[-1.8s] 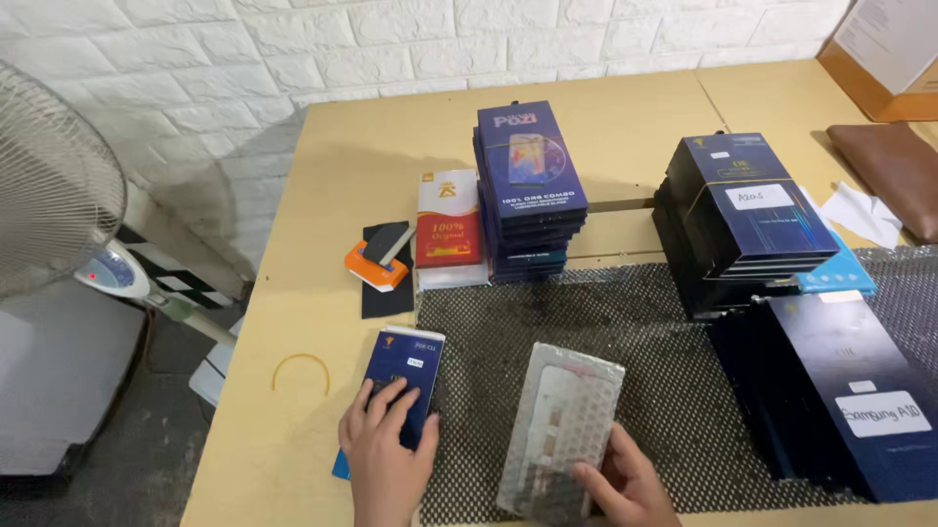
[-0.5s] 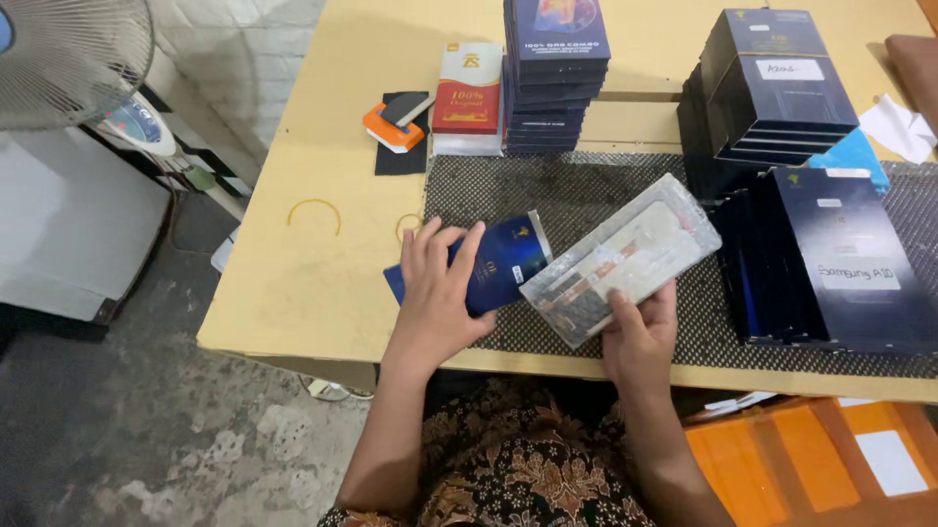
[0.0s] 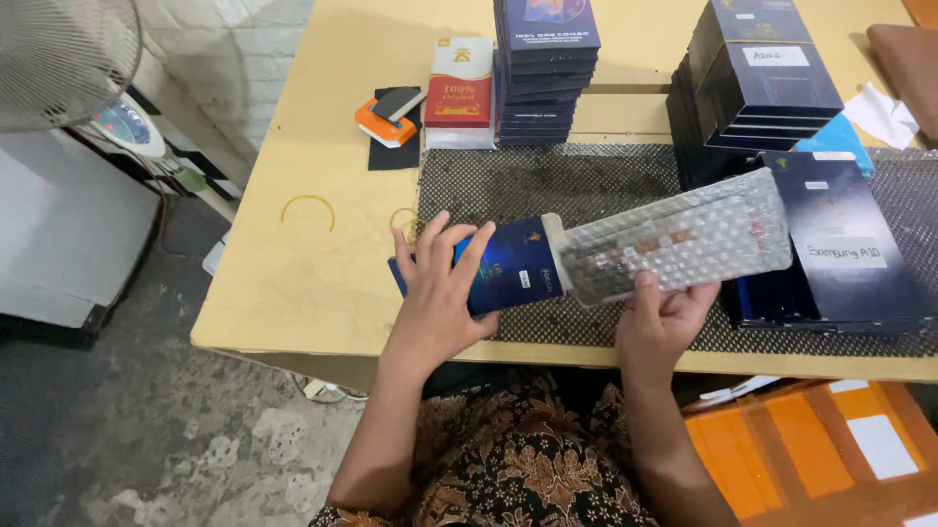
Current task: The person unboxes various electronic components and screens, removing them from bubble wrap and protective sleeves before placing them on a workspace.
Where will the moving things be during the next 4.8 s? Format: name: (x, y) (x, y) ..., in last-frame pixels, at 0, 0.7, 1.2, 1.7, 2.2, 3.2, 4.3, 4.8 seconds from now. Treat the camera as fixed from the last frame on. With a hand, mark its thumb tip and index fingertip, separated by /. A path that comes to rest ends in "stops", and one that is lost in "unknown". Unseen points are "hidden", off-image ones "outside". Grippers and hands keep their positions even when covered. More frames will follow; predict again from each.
dark blue screen box with small white sticker: (484, 268) (535, 253) (565, 257) (560, 254) (561, 251) (576, 230) (573, 277) (579, 284)
bubble-wrapped phone screen: (674, 239) (749, 146) (784, 186) (780, 227) (742, 244) (668, 239) (728, 312) (740, 332)
left hand: (482, 315)/(490, 223) (552, 293)/(522, 210) (585, 304)/(535, 214) (579, 300)/(520, 217) (573, 304)/(513, 216) (584, 277)/(530, 189) (549, 285)/(541, 249) (548, 284)/(545, 257)
right hand: (647, 280)/(704, 256) (712, 202)/(773, 169) (726, 235)/(853, 204) (716, 256)/(841, 247) (692, 301)/(778, 237) (654, 254)/(643, 237) (662, 306)/(678, 306) (698, 327)/(718, 307)

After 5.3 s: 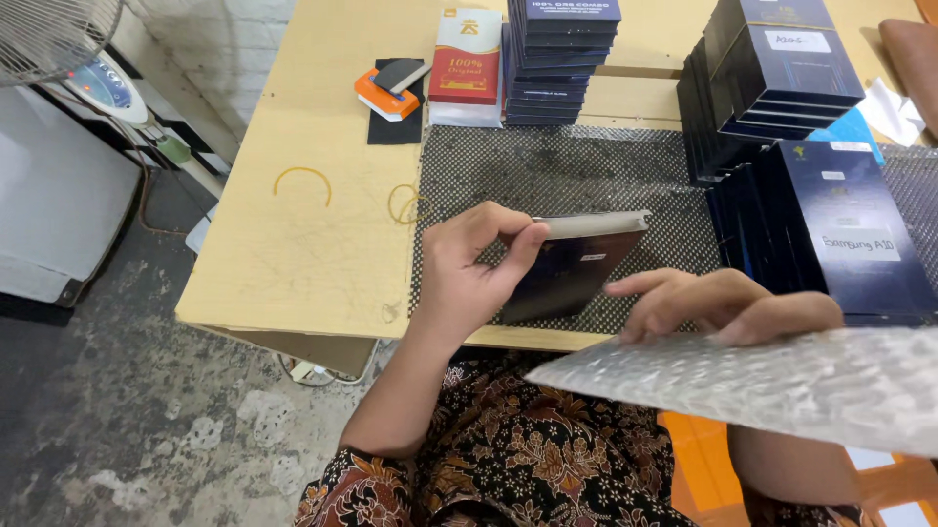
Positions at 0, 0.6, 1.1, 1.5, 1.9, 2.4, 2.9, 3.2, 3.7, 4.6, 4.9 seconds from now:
bubble-wrapped phone screen: (747, 381) (755, 186) (757, 161) (757, 162) (742, 175) (735, 159) (649, 144) (626, 140) (615, 144) (595, 145) (589, 147)
left hand: (542, 229)/(534, 240) (543, 231)/(540, 232) (538, 231)/(541, 232) (540, 230)/(545, 227) (536, 237)/(537, 232) (533, 236)/(533, 230) (535, 237)/(530, 220) (519, 229)/(519, 201) (523, 226)/(517, 207) (520, 225)/(511, 208) (524, 230)/(504, 219)
right hand: (813, 346)/(721, 342) (706, 240)/(774, 154) (703, 217)/(847, 156) (719, 211)/(708, 146) (699, 223)/(690, 167) (683, 220)/(705, 151) (634, 211)/(646, 175) (631, 223)/(633, 179) (640, 209)/(665, 191) (635, 206)/(650, 200) (635, 209)/(644, 192)

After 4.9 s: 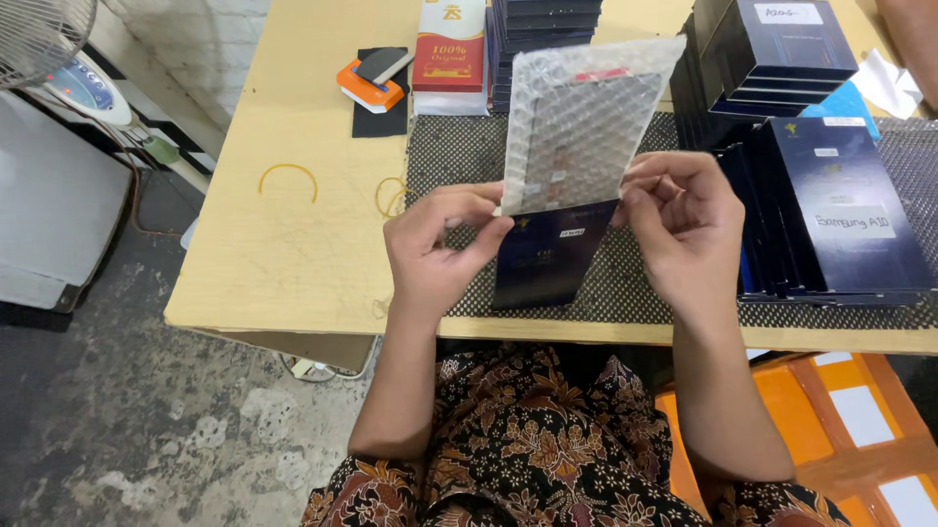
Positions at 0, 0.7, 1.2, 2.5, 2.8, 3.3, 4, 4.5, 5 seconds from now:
dark blue screen box with small white sticker: (550, 255) (567, 245) (564, 232) (567, 243) (578, 252) (568, 269) (575, 275) (582, 276) (606, 256)
bubble-wrapped phone screen: (580, 129) (607, 173) (601, 146) (596, 161) (616, 188) (590, 189) (631, 217) stops
left hand: (515, 219)/(494, 208) (538, 232)/(521, 225) (533, 206)/(518, 194) (531, 217)/(527, 169) (540, 237)/(540, 191) (545, 245)/(535, 199) (609, 210)/(605, 221) (590, 211)/(600, 218) (605, 281)/(588, 233)
right hand: (630, 192)/(639, 174) (648, 197)/(676, 192) (647, 174)/(665, 165) (642, 205)/(646, 180) (627, 230)/(646, 208) (612, 235)/(638, 204) (623, 247)/(639, 233) (621, 247)/(640, 217) (627, 244)/(648, 204)

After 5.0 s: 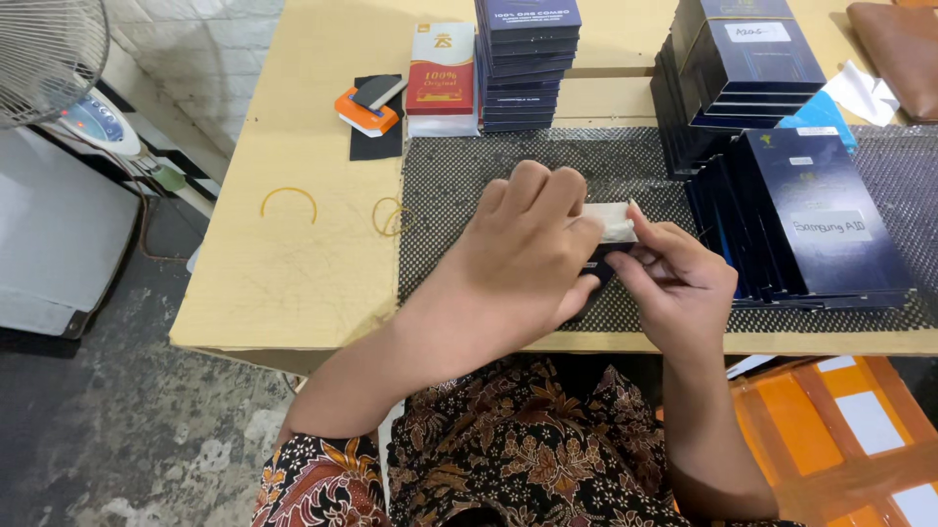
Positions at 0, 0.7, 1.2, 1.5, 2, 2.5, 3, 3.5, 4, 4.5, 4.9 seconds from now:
dark blue screen box with small white sticker: (594, 263) (561, 279) (564, 282) (563, 279) (564, 277) (565, 277) (561, 276) (562, 273) (566, 278) (544, 281) (586, 263)
bubble-wrapped phone screen: (610, 224) (572, 233) (576, 245) hidden hidden hidden hidden hidden hidden hidden hidden
left hand: (590, 286)/(570, 240) (529, 264)/(500, 219) (532, 263)/(524, 252) (526, 239)/(499, 227) (533, 249)/(541, 251) (534, 233)/(544, 237) (537, 236)/(548, 234) (546, 252)/(510, 191) (550, 265)/(553, 263) (521, 314)/(524, 295) (563, 325)/(561, 288)
right hand: (614, 251)/(630, 212) (609, 255)/(682, 219) (666, 247)/(670, 240) (611, 234)/(617, 229) (622, 238)/(616, 236) (620, 234)/(619, 234) (610, 233)/(618, 234) (583, 253)/(627, 188) (588, 261)/(602, 246) (560, 315)/(557, 288) (626, 316)/(649, 261)

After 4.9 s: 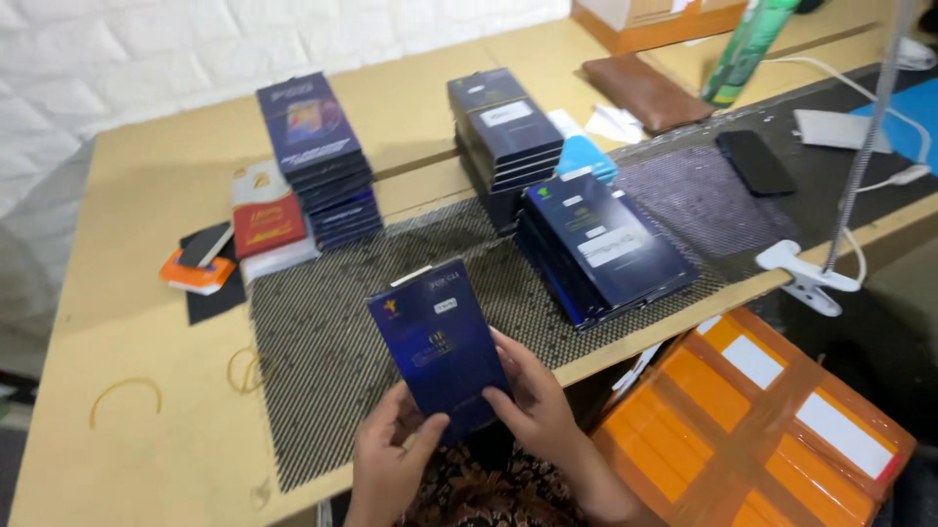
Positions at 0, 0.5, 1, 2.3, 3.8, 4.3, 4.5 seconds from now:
dark blue screen box with small white sticker: (440, 348) (569, 272) (595, 242) (691, 218) (646, 230) (650, 220) (650, 220)
stack of dark blue screen boxes: (601, 253) (601, 253) (601, 253) (675, 232) (639, 245) stops
left hand: (444, 413)/(433, 376) (561, 337)/(499, 268) (612, 288)/(563, 238) (742, 294)/(655, 233) (640, 333)/(549, 260) (610, 332)/(567, 278) (595, 327)/(565, 278)
right hand: (485, 387)/(488, 329) (628, 373)/(656, 338) (673, 285)/(673, 269) (777, 252)/(737, 227) (715, 249)/(686, 226) (712, 287)/(742, 264) (705, 277)/(733, 269)

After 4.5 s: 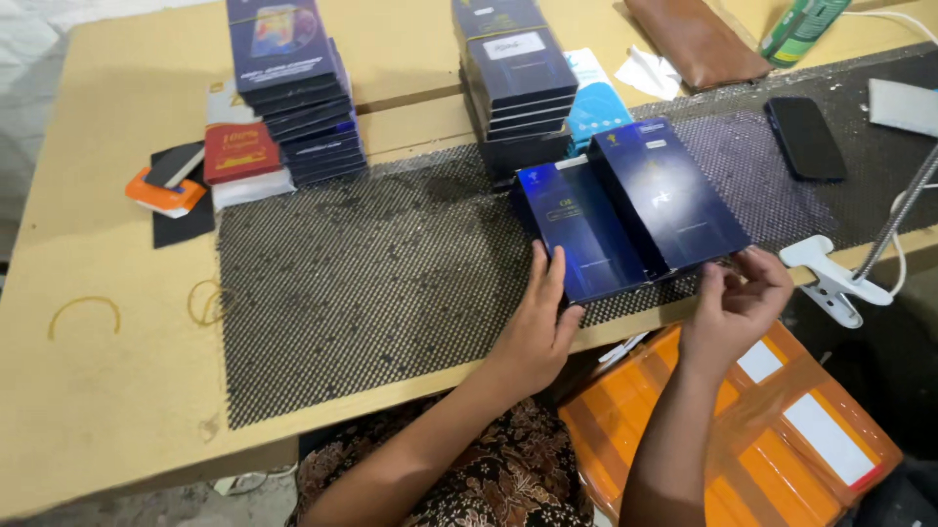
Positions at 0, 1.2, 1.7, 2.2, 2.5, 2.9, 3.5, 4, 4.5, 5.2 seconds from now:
dark blue screen box with small white sticker: (670, 193) (670, 193) (659, 186) (666, 189) (672, 178) (585, 228) (573, 229) (573, 229) hidden hidden
dark blue box labeled Samsung A10: (655, 209) (655, 209) (655, 209) (655, 209) (655, 209) (655, 209) (655, 209) (653, 192) (571, 236) (576, 224)
left hand: (579, 307)/(556, 248) (536, 349)/(539, 300) (532, 354)/(542, 319) (534, 352)/(545, 320) (536, 354)/(547, 322) (538, 353)/(535, 287) (557, 363)/(561, 283) (558, 373)/(578, 314) (550, 369)/(549, 281) (543, 345)/(551, 261)
right hand: (717, 266)/(751, 262) (649, 320)/(664, 307) (650, 251)/(689, 210) (661, 245)/(684, 208) (669, 231)/(689, 198) (568, 297)/(595, 260) (582, 290)/(603, 245) (654, 253)/(682, 225) (568, 303)/(595, 279) (582, 322)/(614, 293)

